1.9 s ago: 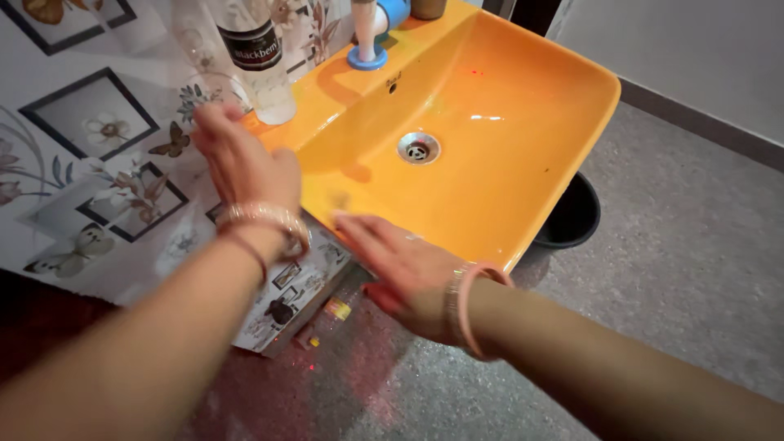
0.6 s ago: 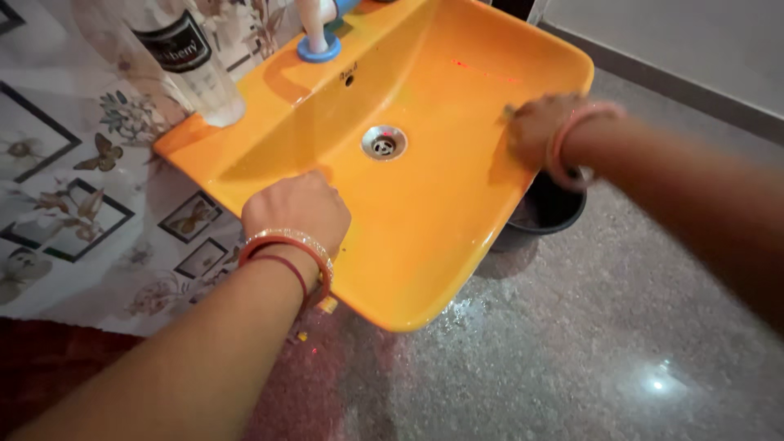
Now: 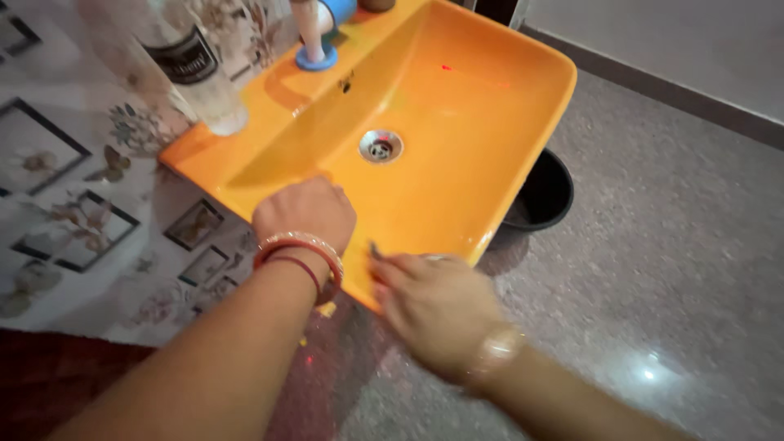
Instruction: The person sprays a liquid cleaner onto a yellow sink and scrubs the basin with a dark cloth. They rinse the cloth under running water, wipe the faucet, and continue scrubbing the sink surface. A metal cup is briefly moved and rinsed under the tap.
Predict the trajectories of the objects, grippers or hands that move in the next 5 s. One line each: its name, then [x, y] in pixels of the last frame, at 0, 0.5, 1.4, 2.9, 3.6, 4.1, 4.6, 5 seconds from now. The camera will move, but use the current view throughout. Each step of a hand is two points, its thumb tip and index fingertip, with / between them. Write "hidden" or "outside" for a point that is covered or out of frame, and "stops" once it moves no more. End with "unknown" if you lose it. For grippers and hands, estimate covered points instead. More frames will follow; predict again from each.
dark steel wool scrubber: [376, 254] [484, 132] [396, 105] [457, 70] [505, 157] [456, 73] [432, 76] [494, 89]
left hand: [336, 189]/[326, 201] [333, 194]/[320, 203] [332, 203]/[321, 221] [466, 133]/[456, 144] [467, 148]/[458, 159] [471, 150]/[460, 160] [498, 109]/[488, 116] [498, 100]/[489, 105]
right hand: [386, 292]/[379, 273] [496, 140]/[490, 137] [415, 171]/[391, 120] [482, 63]/[461, 73] [520, 148]/[498, 158] [479, 66]/[454, 79] [455, 79]/[431, 85] [502, 75]/[485, 89]

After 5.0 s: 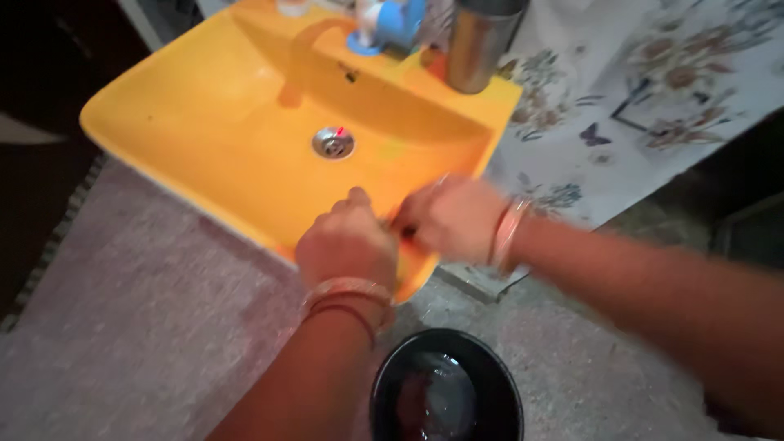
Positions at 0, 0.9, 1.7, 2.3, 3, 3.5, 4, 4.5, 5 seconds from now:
dark steel wool scrubber: [402, 229] [412, 176] [412, 152] [422, 122] [433, 85] [419, 59] [408, 39] [423, 48] [430, 47]
metal cup: [479, 44] [479, 44] [479, 44] [479, 44] outside [363, 180] [347, 177] stops
left hand: [366, 221]/[363, 215] [372, 236]/[364, 225] [373, 204]/[354, 193] [450, 81]/[426, 15] [452, 38]/[417, 33] [405, 197]/[395, 195] [397, 191]/[385, 197] stops
right hand: [420, 233]/[404, 222] [446, 184]/[404, 183] [426, 159]/[421, 163] [420, 157]/[409, 122] [451, 124]/[426, 96] [394, 82]/[408, 46] [384, 87]/[401, 44] [390, 83]/[408, 44] [403, 91]/[422, 37]

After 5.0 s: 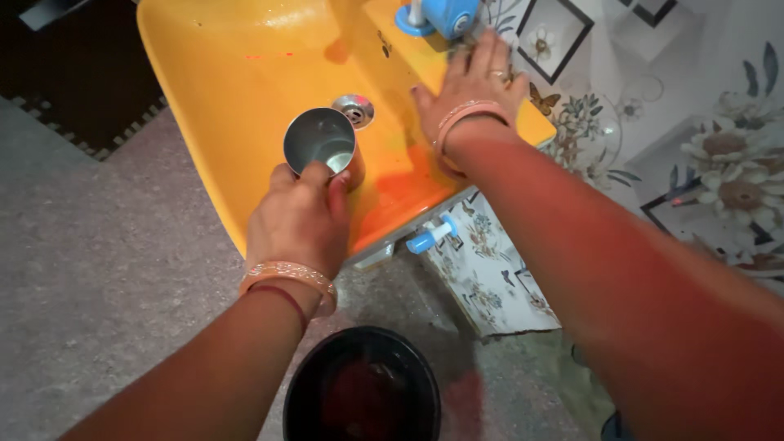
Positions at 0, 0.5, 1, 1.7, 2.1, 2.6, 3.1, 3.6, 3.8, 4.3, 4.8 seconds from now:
dark steel wool scrubber: [463, 51] [418, 70] [388, 160] [352, 207] [400, 151] [399, 156] [398, 161] [393, 161] [391, 168] [385, 187] [312, 199]
metal cup: [323, 147] [321, 154] [308, 143] [278, 132] [393, 21] [498, 22] [489, 47] stops
left hand: [341, 181]/[331, 182] [341, 187]/[327, 190] [329, 180]/[313, 180] [302, 169]/[292, 163] [390, 81]/[383, 74] [502, 25]/[480, 23] [326, 139]/[333, 91] [281, 160]/[289, 147] [284, 151]/[288, 144] [284, 153]/[291, 152] [281, 172]/[283, 168]
right hand: [415, 87]/[461, 38] [427, 118]/[417, 85] [389, 190]/[400, 162] [363, 220]/[356, 207] [398, 177]/[403, 155] [411, 171]/[417, 170] [397, 166]/[412, 169] [388, 186]/[410, 176] [354, 236]/[352, 216] [396, 196]/[389, 187] [307, 215]/[307, 194]

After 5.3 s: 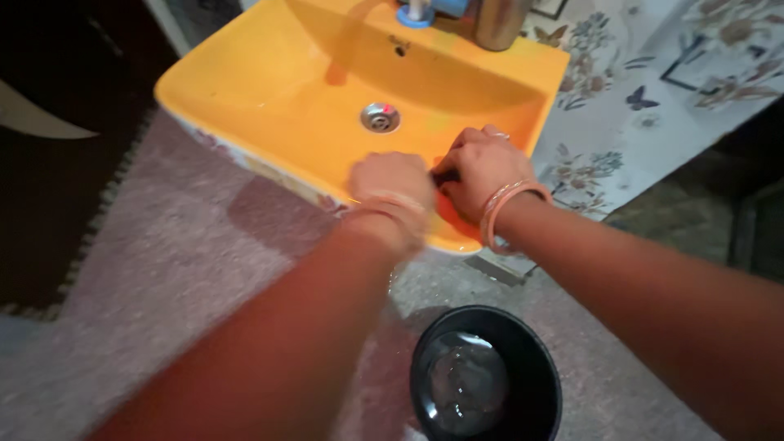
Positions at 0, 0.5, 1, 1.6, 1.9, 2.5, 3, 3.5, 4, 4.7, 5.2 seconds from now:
dark steel wool scrubber: [441, 176] [387, 154] [352, 105] [324, 172] [419, 179] [410, 188] [400, 196] [415, 200] [259, 104] [268, 66] [298, 5]
left hand: [404, 188]/[400, 189] [296, 119]/[298, 120] [300, 99]/[286, 128] [303, 96]/[285, 120] [301, 95]/[285, 118] [306, 100]/[302, 117] [305, 130]/[308, 124] [229, 82]/[208, 39] [219, 64]/[224, 19] [253, 18]/[240, 34] [252, 38]/[245, 8]
right hand: [449, 190]/[435, 179] [395, 164]/[402, 164] [364, 117]/[358, 108] [324, 167]/[324, 158] [424, 196]/[424, 182] [308, 165]/[316, 165] [415, 203]/[412, 194] [417, 218]/[415, 196] [246, 138]/[260, 117] [253, 95]/[274, 56] [316, 35]/outside

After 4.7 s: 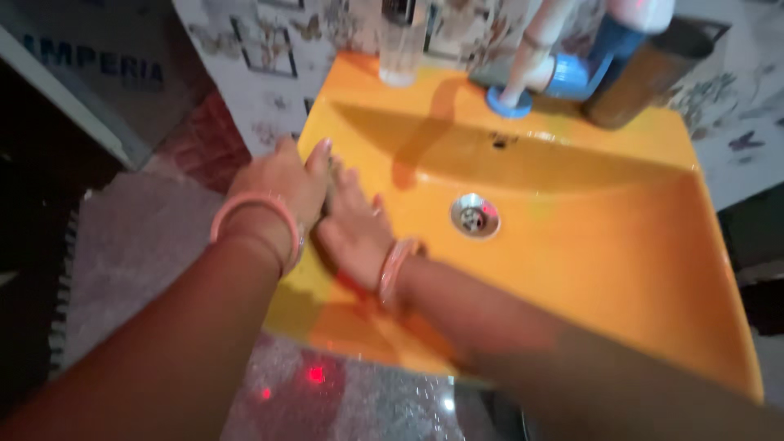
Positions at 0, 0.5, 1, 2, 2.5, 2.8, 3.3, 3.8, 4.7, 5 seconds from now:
dark steel wool scrubber: [331, 184] [375, 115] [363, 68] outside outside outside outside outside [451, 72] [406, 66]
clear bottle with black label: [401, 34] [401, 34] [292, 8] hidden hidden hidden hidden hidden hidden hidden
left hand: [326, 145]/[293, 158] [323, 166]/[295, 125] [352, 160]/[313, 90] [391, 118]/[388, 21] [540, 54]/[530, 40] [527, 48]/[519, 36] [521, 38]/[514, 31] [528, 53]/[516, 48] [389, 62]/[407, 28] [383, 47]/[399, 21]
right hand: [325, 226]/[331, 168] [400, 143]/[385, 104] [376, 105]/[360, 72] outside outside outside [602, 23]/[575, 1] [559, 11]/outside [441, 83]/[459, 56] [391, 74]/[416, 61]

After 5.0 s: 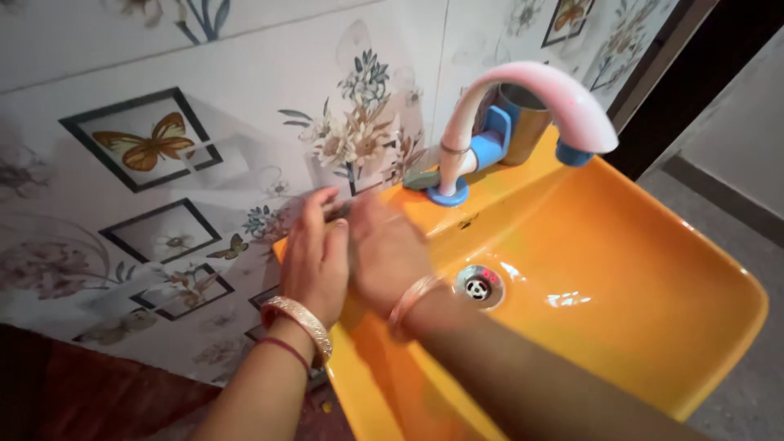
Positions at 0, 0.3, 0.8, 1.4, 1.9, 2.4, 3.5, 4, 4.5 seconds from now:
dark steel wool scrubber: [343, 212] [366, 208] [353, 238] [347, 223] [379, 298] [482, 335] stops
metal cup: [523, 125] [523, 125] [523, 125] [523, 125] [523, 125] [523, 125] [509, 116] [550, 189] [511, 230]
left hand: [336, 224]/[330, 191] [339, 226]/[333, 197] [342, 232]/[339, 204] [341, 223]/[338, 200] [358, 237]/[351, 224] [429, 250]/[434, 222] [517, 154]/[521, 108] [564, 154]/[558, 122] [551, 188]/[540, 173]
right hand: [351, 236]/[357, 208] [383, 210]/[375, 200] [369, 252]/[357, 238] [363, 242]/[349, 227] [396, 301]/[384, 287] [570, 201]/[595, 134] [533, 161]/[553, 108] [538, 215]/[609, 146] [501, 263]/[526, 208]

